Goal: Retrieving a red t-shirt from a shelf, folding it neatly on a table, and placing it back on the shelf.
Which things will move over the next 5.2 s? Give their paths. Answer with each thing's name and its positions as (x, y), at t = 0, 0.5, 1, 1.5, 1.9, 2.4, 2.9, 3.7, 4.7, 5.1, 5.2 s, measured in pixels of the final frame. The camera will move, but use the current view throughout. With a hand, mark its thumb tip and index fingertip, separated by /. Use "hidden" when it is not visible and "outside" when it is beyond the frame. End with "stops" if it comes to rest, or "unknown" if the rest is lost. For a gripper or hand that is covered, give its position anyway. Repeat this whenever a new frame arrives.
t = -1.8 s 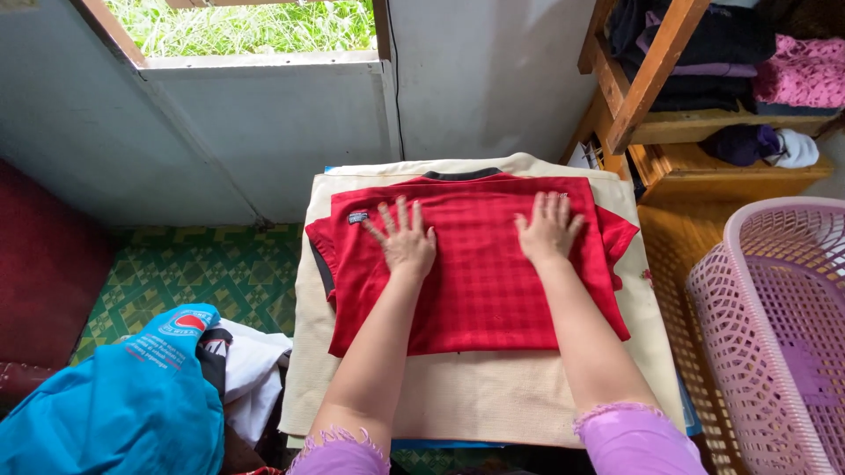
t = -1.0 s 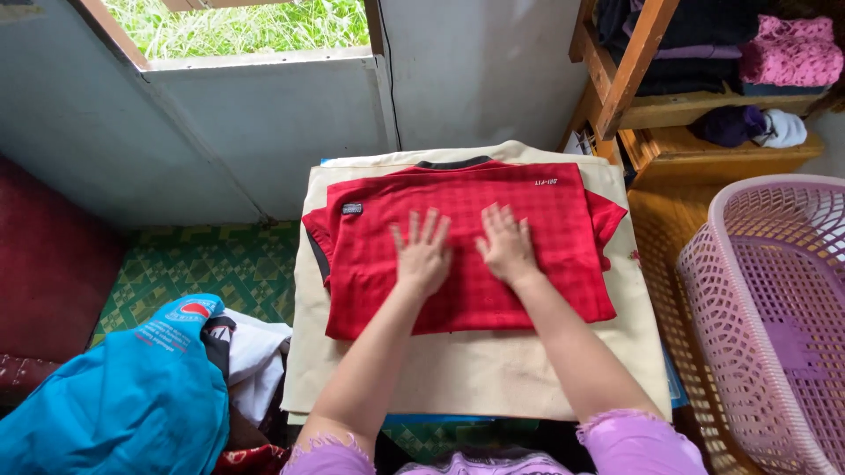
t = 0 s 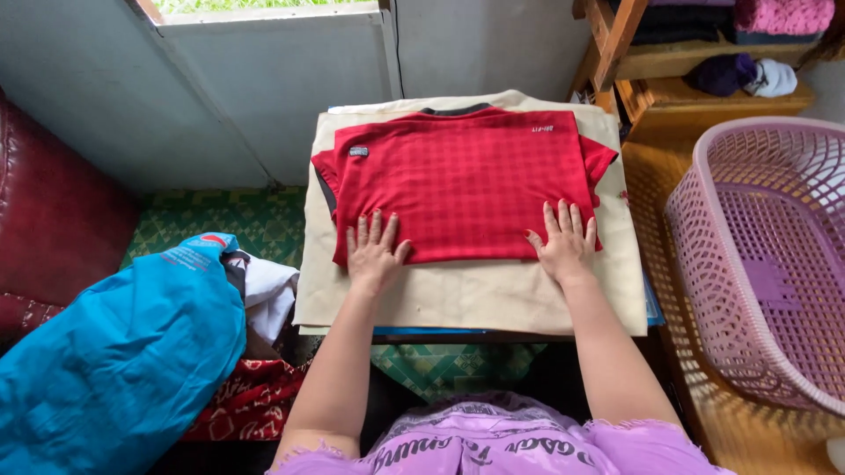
red t-shirt with black collar: (462, 186) (465, 187) (469, 185) (472, 185) (476, 183) (493, 175) (497, 174) (499, 186) (508, 171) (511, 169) (501, 176)
left hand: (409, 242)/(395, 217) (359, 245)/(355, 229) (357, 237)/(352, 228) (371, 244)/(362, 222) (370, 248)/(362, 234) (397, 233)/(402, 219) (422, 231)/(425, 218) (444, 253)/(455, 235) (415, 254)/(428, 242) (413, 248)/(426, 230) (415, 249)/(426, 234)
right hand: (526, 230)/(546, 205) (528, 232)/(546, 208) (449, 228)/(442, 216) (343, 185)/(337, 177) (320, 179)/(322, 157) (393, 137)/(406, 111) (411, 127)/(417, 117) (476, 143)/(485, 129) (408, 109)/(414, 109) (440, 92)/(440, 94) (478, 104)/(484, 112)

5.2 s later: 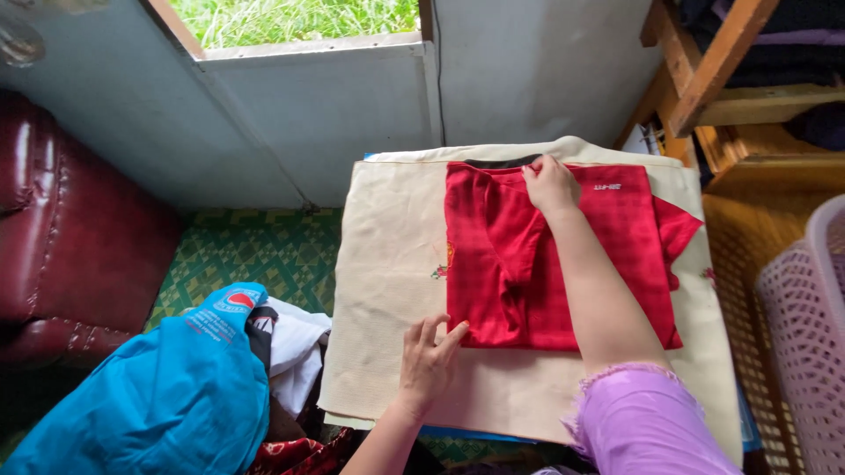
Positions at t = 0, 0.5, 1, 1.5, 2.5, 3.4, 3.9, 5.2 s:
red t-shirt with black collar: (552, 256) (555, 260) (553, 262) (559, 260) (555, 264) (557, 263) (561, 267) (559, 275)
left hand: (451, 341)/(465, 325) (463, 344)/(475, 322) (493, 353)/(501, 324) (505, 317)/(498, 285) (506, 208)/(488, 175) (510, 245)/(504, 218) (492, 302)/(491, 278) (444, 350)/(454, 344)
right hand: (527, 165)/(533, 173) (541, 215)/(577, 178) (540, 234)/(558, 201) (513, 258)/(518, 231) (561, 228)/(562, 207) (519, 258)/(539, 221) (520, 335)/(530, 301) (530, 362)/(532, 357)

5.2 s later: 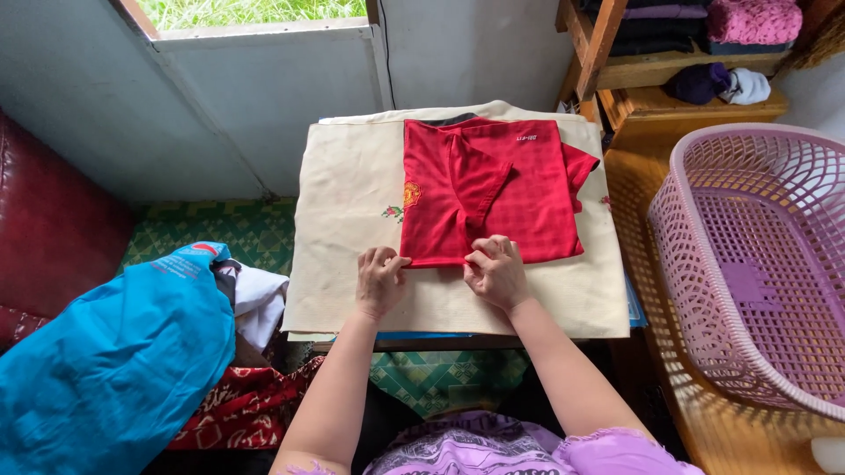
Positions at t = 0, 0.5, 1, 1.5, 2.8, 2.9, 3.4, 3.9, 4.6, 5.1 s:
red t-shirt with black collar: (488, 193) (490, 190) (489, 191) (480, 190) (449, 190) (449, 190) (447, 190) (445, 193) (451, 193) (454, 190)
left hand: (398, 273)/(405, 264) (425, 249)/(425, 234) (519, 205)/(521, 195) (582, 172)/(560, 161) (440, 136)/(414, 140) (434, 150)/(424, 142) (413, 145)/(410, 148) (402, 137)/(400, 138) (470, 126)/(467, 114) (475, 121)/(468, 126)
right hand: (467, 265)/(468, 260) (484, 248)/(480, 242) (545, 233)/(563, 219) (547, 230)/(554, 221) (447, 247)/(446, 242) (447, 244)/(446, 239) (447, 247)/(439, 242) (448, 245)/(437, 239) (477, 263)/(476, 239) (490, 257)/(492, 243)

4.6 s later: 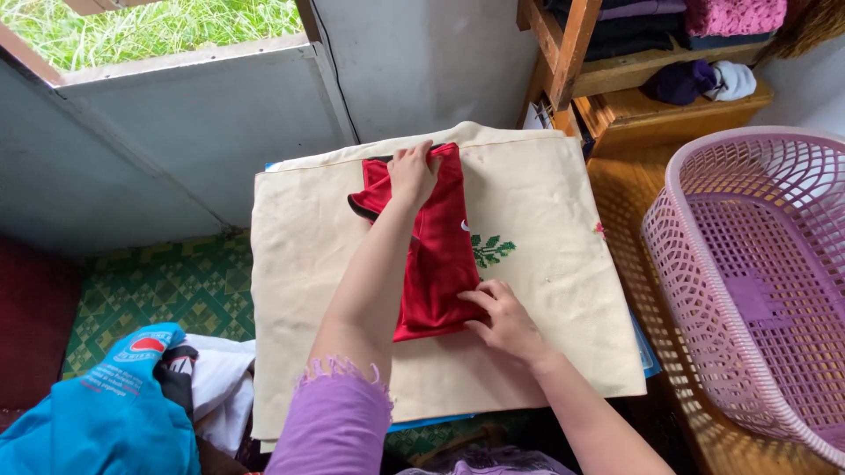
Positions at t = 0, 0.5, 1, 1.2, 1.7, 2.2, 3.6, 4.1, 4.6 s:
left hand: (436, 159)/(431, 144) (441, 151)/(434, 156) (438, 160)/(420, 143) (411, 177)/(404, 145) (365, 204)/(343, 204) (367, 210)/(341, 204) (408, 193)/(414, 174) (380, 283)/(407, 271) (378, 282)/(405, 252)
right hand: (464, 323)/(460, 296) (479, 322)/(480, 306) (471, 318)/(479, 316) (472, 318)/(475, 314) (435, 290)/(436, 286) (388, 320)/(387, 261) (430, 268)/(424, 261) (472, 279)/(450, 274) (474, 258)/(452, 229)

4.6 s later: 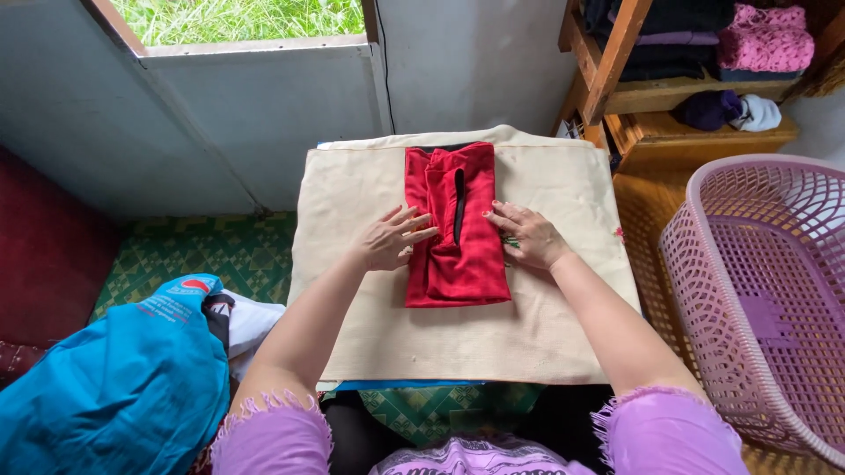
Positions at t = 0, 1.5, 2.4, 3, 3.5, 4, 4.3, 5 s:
red t-shirt with black collar: (454, 226) (449, 185) (449, 183) (451, 188) (450, 185) (458, 177) (459, 171) (471, 240)
left hand: (409, 255)/(439, 229) (423, 183)/(414, 197) (437, 183)/(446, 156) (437, 169)/(412, 156) (438, 168)/(412, 154) (443, 180)/(442, 160) (486, 155)/(471, 149) (425, 237)/(407, 227)
right hand: (501, 244)/(485, 213) (476, 183)/(487, 192) (470, 168)/(456, 149) (459, 163)/(483, 150) (461, 162)/(483, 147) (491, 170)/(505, 171) (478, 155)/(481, 147) (532, 209)/(532, 205)

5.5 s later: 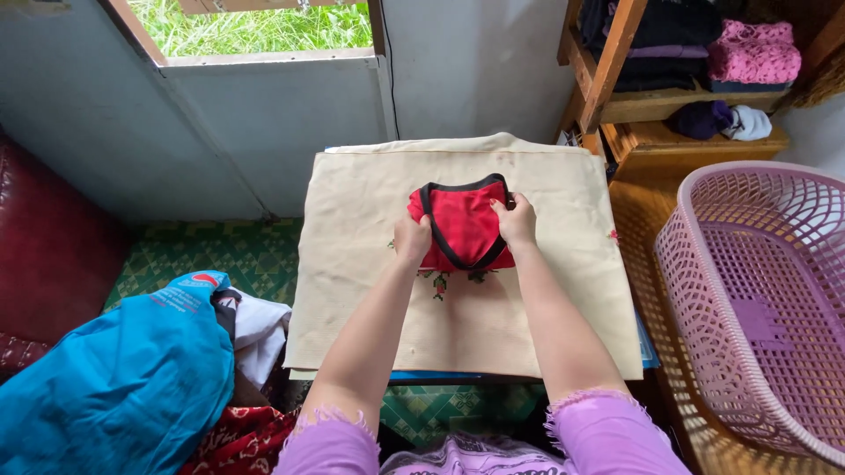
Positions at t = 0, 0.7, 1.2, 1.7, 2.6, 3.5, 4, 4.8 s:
red t-shirt with black collar: (463, 227) (463, 227) (458, 226) (460, 227) (460, 225) (463, 235) (461, 237) (590, 126)
left hand: (427, 216)/(420, 218) (431, 206)/(409, 203) (412, 198)/(400, 196) (441, 255)/(426, 263) (436, 226)/(413, 222) (439, 238)/(415, 227) (435, 229)/(423, 232) (559, 135)/(540, 120)
right hand: (489, 198)/(500, 195) (498, 198)/(498, 192) (493, 195)/(495, 191) (502, 230)/(506, 241) (496, 216)/(507, 201) (498, 228)/(498, 209) (484, 226)/(494, 234) (641, 126)/(637, 122)

